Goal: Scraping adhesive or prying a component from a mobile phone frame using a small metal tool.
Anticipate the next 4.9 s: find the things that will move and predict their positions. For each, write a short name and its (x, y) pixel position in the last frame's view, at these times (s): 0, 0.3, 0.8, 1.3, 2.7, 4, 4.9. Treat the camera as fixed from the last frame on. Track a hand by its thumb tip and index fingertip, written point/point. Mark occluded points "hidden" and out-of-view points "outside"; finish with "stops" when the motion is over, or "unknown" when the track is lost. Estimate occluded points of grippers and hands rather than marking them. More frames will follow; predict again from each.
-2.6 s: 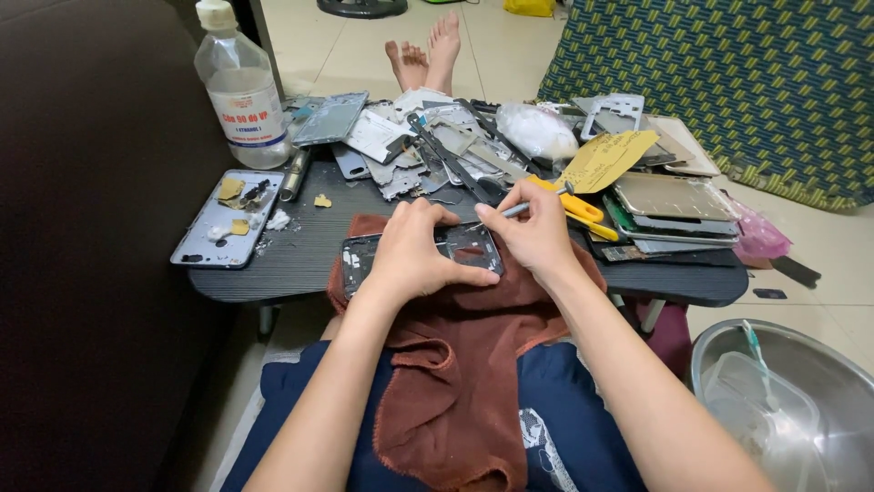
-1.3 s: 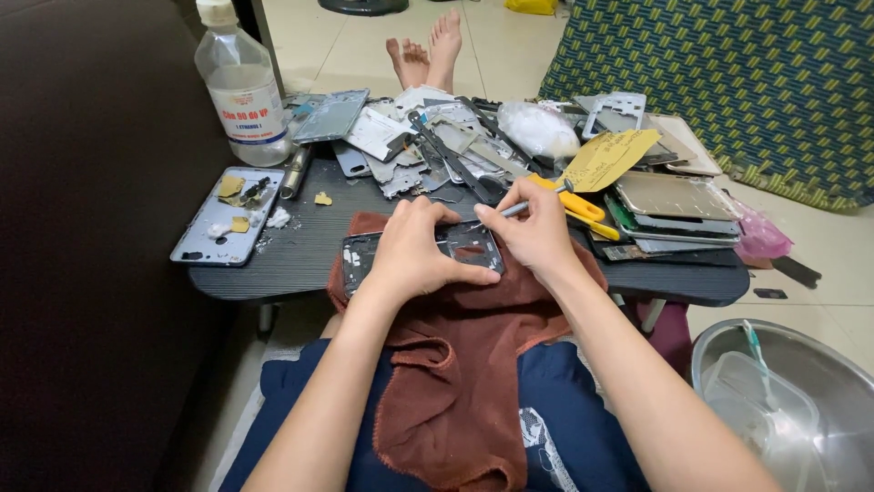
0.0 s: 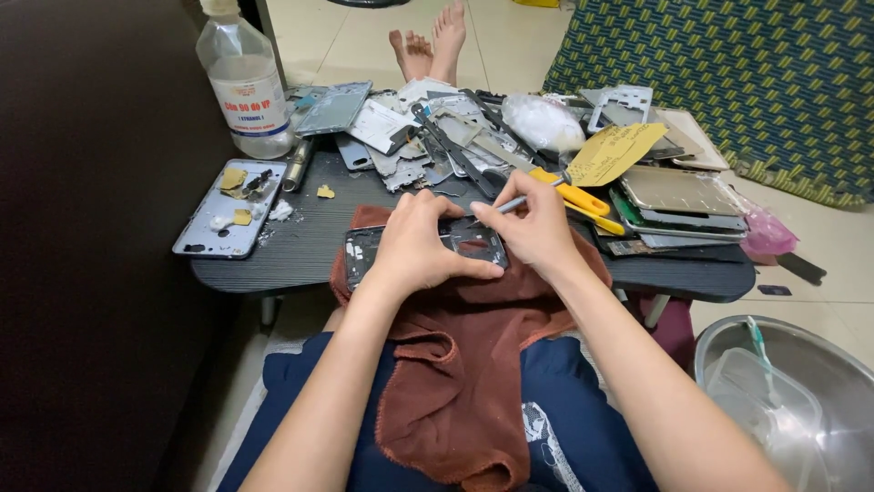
thin gray metal screwdriver: (511, 205) (510, 205) (530, 199) (516, 203) stops
right hand: (475, 208)/(490, 207) (475, 208)/(492, 208) (493, 192)/(510, 196) (481, 205)/(498, 205) stops

